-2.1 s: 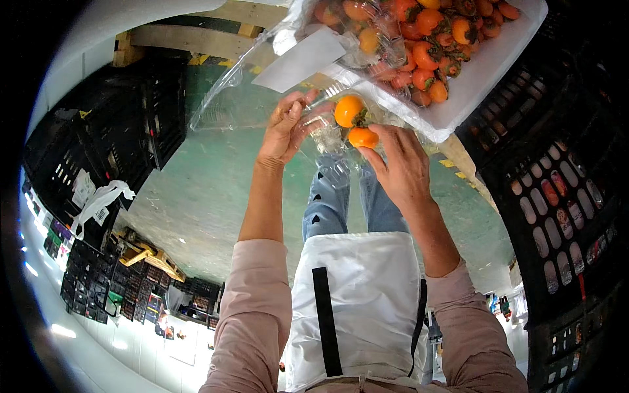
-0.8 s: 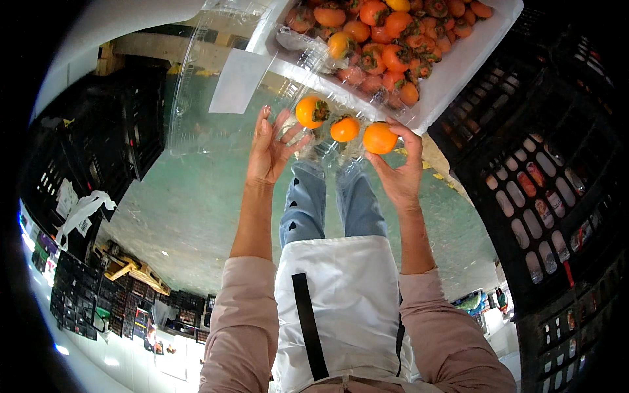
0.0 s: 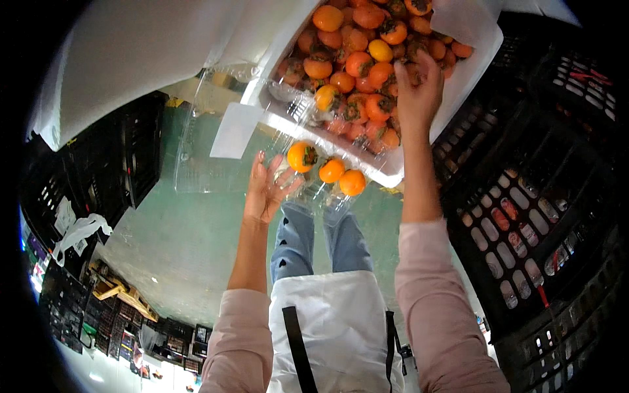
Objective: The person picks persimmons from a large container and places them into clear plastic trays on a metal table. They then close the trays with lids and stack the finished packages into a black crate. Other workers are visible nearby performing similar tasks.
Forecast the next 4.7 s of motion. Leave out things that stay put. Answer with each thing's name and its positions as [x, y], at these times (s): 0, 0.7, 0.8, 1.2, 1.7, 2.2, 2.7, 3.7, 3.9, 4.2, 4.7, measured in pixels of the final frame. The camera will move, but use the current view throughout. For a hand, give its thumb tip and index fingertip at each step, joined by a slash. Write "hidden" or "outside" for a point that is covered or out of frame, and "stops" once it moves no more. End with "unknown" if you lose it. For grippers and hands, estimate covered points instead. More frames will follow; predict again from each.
clear plastic clamshell tray: [275, 145] [274, 146] [272, 147] [269, 144] [272, 146] [271, 141] [274, 144] [270, 157] [267, 161] [262, 164] [256, 173]
large orange persimmon: [302, 156] [302, 157] [302, 158] [301, 157] [303, 153] [303, 152] [302, 154] [297, 166] [294, 169] [286, 173] [280, 183]
small orange persimmon: [331, 171] [332, 170] [332, 171] [332, 170] [334, 166] [332, 165] [333, 167] [325, 178] [327, 181] [321, 183] [314, 194]
deep orange persimmon: [352, 183] [353, 182] [351, 183] [352, 182] [353, 179] [353, 178] [353, 180] [352, 189] [349, 192] [344, 194] [340, 203]
orange persimmon: [328, 18] [327, 17] [321, 37] [299, 122] [286, 187] [289, 183] [288, 185] [282, 196] [278, 200] [271, 201] [265, 211]
orange persimmon: hidden hidden hidden [338, 131] [332, 207] [309, 198] [311, 196] [308, 207] [305, 209] [298, 212] [293, 220]
yellow-orange persimmon: [327, 97] [327, 97] [327, 97] [327, 97] [327, 97] [327, 97] [327, 97] [322, 97] [384, 69] hidden hidden
left hand: [260, 167]/[264, 152] [259, 168]/[265, 152] [259, 168]/[265, 153] [258, 168]/[265, 152] [257, 166]/[267, 152] [258, 165]/[272, 149] [262, 168]/[268, 148] [263, 177]/[266, 160] [259, 182]/[263, 163] [252, 183]/[254, 165] [245, 194]/[247, 176]
right hand: [397, 64]/[419, 55] [325, 28]/[347, 14] [322, 29]/[338, 7] [304, 142]/[305, 106] [324, 220]/[326, 192] [303, 219]/[318, 186] [388, 58]/[403, 47] [329, 107]/[323, 78] [374, 64]/[378, 54] [377, 35]/[386, 30] [413, 4]/outside

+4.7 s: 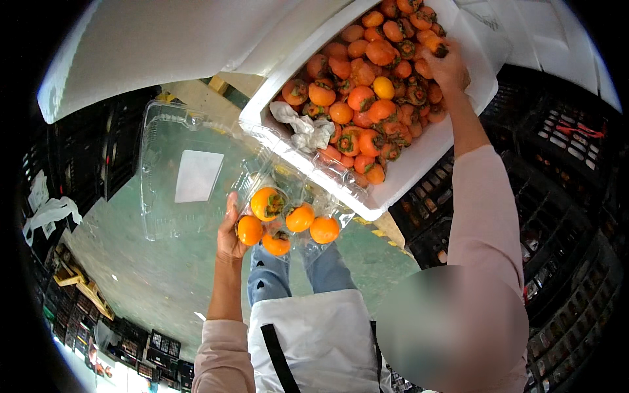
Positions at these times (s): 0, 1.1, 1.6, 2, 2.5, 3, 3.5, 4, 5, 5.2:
clear plastic clamshell tray: [244, 189] [174, 355] [165, 376] [188, 389] [179, 384] [187, 388] [185, 387] [184, 388] [161, 375] [156, 373]
large orange persimmon: [267, 203] [180, 388] outside outside [175, 392] outside [182, 392] [181, 392] [161, 380] [156, 378]
small orange persimmon: [300, 218] outside outside outside [168, 392] outside [179, 392] [178, 392] [160, 381] [156, 379]
deep orange persimmon: [324, 230] outside outside outside [162, 392] [171, 392] [175, 392] [175, 392] [159, 381] [156, 380]
orange persimmon: [250, 230] outside outside outside outside outside outside outside [165, 382] [160, 380]
orange persimmon: [276, 242] outside outside outside outside outside outside [181, 392] [164, 382] [160, 380]
yellow-orange persimmon: hidden outside outside [158, 390] [157, 386] [167, 388] [172, 389] [173, 389] [159, 380] [156, 378]
orange persimmon: [435, 45] outside [149, 389] [160, 387] [165, 387] [168, 386] [172, 387] [172, 387] [157, 378] [154, 376]
left hand: [231, 209]/[234, 191] [187, 391]/[176, 373] outside/[174, 392] outside outside outside outside outside [164, 383]/[163, 381] [160, 381]/[158, 378]
right hand: [425, 49]/[449, 39] outside/[189, 386] [142, 391]/[146, 383] [155, 389]/[160, 383] [154, 385]/[158, 381] [166, 388]/[169, 385] [170, 388]/[172, 386] [170, 388]/[172, 386] [155, 378]/[157, 377] [152, 376]/[154, 375]

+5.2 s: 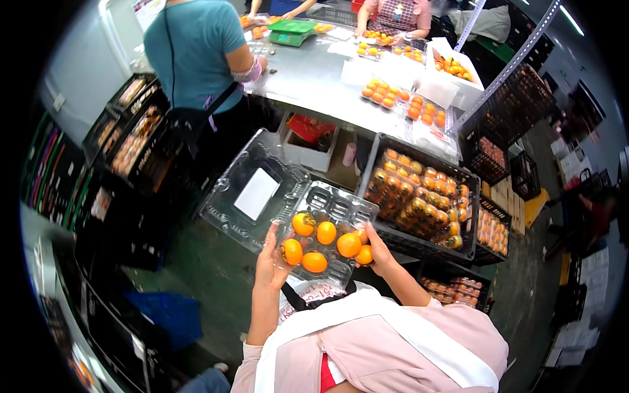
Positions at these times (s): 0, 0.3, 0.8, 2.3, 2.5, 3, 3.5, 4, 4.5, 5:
clear plastic clamshell tray: [292, 211] [304, 153] [308, 102] [315, 94] [315, 94] [322, 86] [324, 79] stops
large orange persimmon: [304, 224] [305, 153] [311, 95] [320, 82] [320, 82] [320, 82] [322, 84] [320, 89] stops
small orange persimmon: [326, 233] [318, 165] [317, 104] [320, 90] [320, 90] [320, 90] [321, 90] hidden hidden hidden
deep orange persimmon: [349, 245] [332, 181] [324, 115] [320, 93] stops
orange persimmon: [292, 252] [285, 169] [296, 103] [306, 82] [306, 82] [306, 82] [308, 84] stops
orange persimmon: [314, 261] [296, 181] [299, 112] [305, 88] [305, 88] [305, 88] [308, 91] [307, 96] stops
yellow-orange persimmon: [364, 254] [344, 206] [330, 131] hidden hidden hidden hidden hidden hidden hidden
orange persimmon: [361, 236] [349, 185] hidden [459, 69] hidden hidden hidden hidden hidden hidden
left hand: [270, 233]/[277, 221] [277, 146]/[287, 144] [291, 88]/[298, 93] [276, 94]/[273, 91] [277, 95]/[274, 92] [307, 93]/[295, 76] [309, 96]/[313, 79] [306, 97]/[314, 86] stops
right hand: [370, 223]/[353, 233] [361, 180]/[347, 182] [342, 114]/[336, 120] [458, 64]/[466, 69] [471, 81]/[479, 85] [354, 71]/[364, 55] [319, 90]/[323, 81] [324, 99]/[321, 96] [317, 100]/[314, 91] [312, 100]/[312, 101]

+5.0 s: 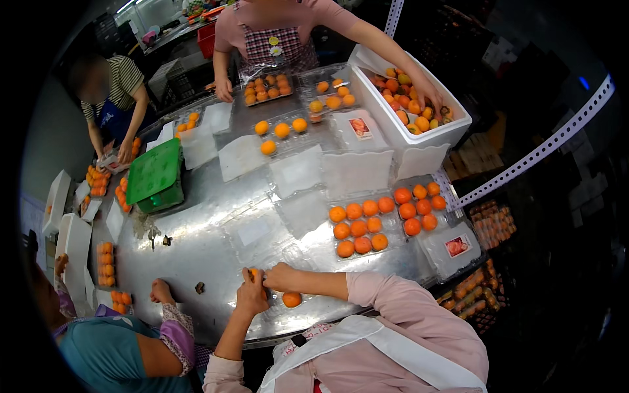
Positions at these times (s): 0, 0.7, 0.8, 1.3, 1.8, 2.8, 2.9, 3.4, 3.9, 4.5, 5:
large orange persimmon: [278, 285] [275, 287] [275, 285] [282, 276] [286, 280] [283, 279] [280, 280] [286, 254] [286, 251] [265, 266] [250, 266]
small orange persimmon: hidden [279, 278] [282, 274] [295, 266] [299, 270] [296, 269] [292, 269] [298, 254] [303, 247] [288, 266] [290, 242]
orange persimmon: [254, 273] [249, 273] [251, 272] [253, 273] [251, 271] [266, 269] [268, 268] [263, 260] [268, 252] [272, 259] [275, 266]
orange persimmon: [261, 291] [262, 291] [264, 290] hidden hidden [262, 290] [266, 290] [266, 281] [257, 267] [268, 283] [263, 286]
left hand: [264, 298]/[262, 273] [264, 297]/[261, 272] [265, 295]/[260, 270] [266, 298]/[261, 271] [266, 294]/[263, 273] [248, 277]/[259, 260] [253, 274]/[266, 259] [255, 264]/[263, 252] [272, 262]/[256, 249] [249, 267]/[269, 260] [231, 269]/[260, 260]
right hand: [275, 286]/[274, 283] [285, 291]/[272, 280] [285, 290]/[272, 276] [289, 284]/[282, 269] [294, 287]/[286, 271] [293, 284]/[284, 268] [289, 283]/[279, 267] [293, 254]/[287, 242] [290, 256]/[291, 240] [280, 277]/[280, 259] [299, 232]/[285, 228]

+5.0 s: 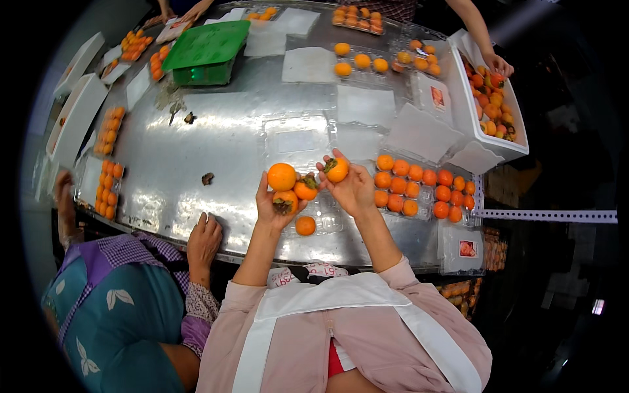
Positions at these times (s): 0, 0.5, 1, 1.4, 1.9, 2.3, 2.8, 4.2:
large orange persimmon: [282, 177] [286, 178] [283, 173] [278, 177] [241, 183] [245, 182] [255, 188] [559, 122]
small orange persimmon: [336, 169] [344, 164] [339, 154] [299, 163] [244, 169] [242, 168] [255, 172] [238, 210]
deep orange persimmon: [305, 226] [305, 226] [305, 226] [305, 226] [305, 226] [305, 225] [321, 178] [323, 181]
orange persimmon: [307, 187] [307, 188] [305, 184] [301, 188] [256, 188] [259, 190] [264, 193] [248, 229]
orange persimmon: [285, 202] [289, 203] [286, 199] [282, 203] [245, 205] [245, 204] [254, 211] [239, 249]
left hand: [259, 173]/[295, 174] [269, 171]/[303, 171] [269, 164]/[307, 153] [261, 168]/[297, 156] [229, 177]/[241, 161] [238, 173]/[238, 160] [246, 181]/[251, 164] [226, 218]/[238, 202]
right hand: [350, 163]/[334, 152] [357, 154]/[335, 151] [347, 153]/[343, 144] [310, 168]/[311, 155] [320, 206]/[322, 192] [307, 238]/[306, 215] [336, 173]/[318, 173] [577, 139]/[564, 125]

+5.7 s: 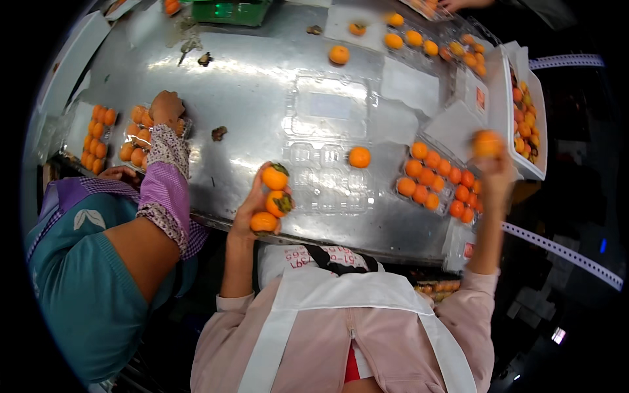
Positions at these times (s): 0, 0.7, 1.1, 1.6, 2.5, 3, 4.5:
large orange persimmon: [486, 145] [326, 157] stops
small orange persimmon: [275, 177] [311, 183] [384, 191] [360, 181] stops
orange persimmon: [279, 203] [311, 210] [299, 209] [299, 207] [317, 178] [321, 177] [326, 181]
orange persimmon: [263, 223] [291, 229] [288, 231] [290, 234] hidden hidden [354, 203]
left hand: [260, 192]/[269, 163] [302, 199]/[309, 167] [299, 211]/[311, 193] [302, 213]/[307, 197] [326, 192]/[326, 170] [332, 187]/[325, 174] [280, 198]/[275, 188]
right hand: [485, 156]/[493, 138] [328, 180]/[328, 155] [378, 199]/[382, 177] [361, 189]/[365, 169] [361, 191]/[365, 179] [329, 241]/[331, 212] [350, 89]/[358, 73]

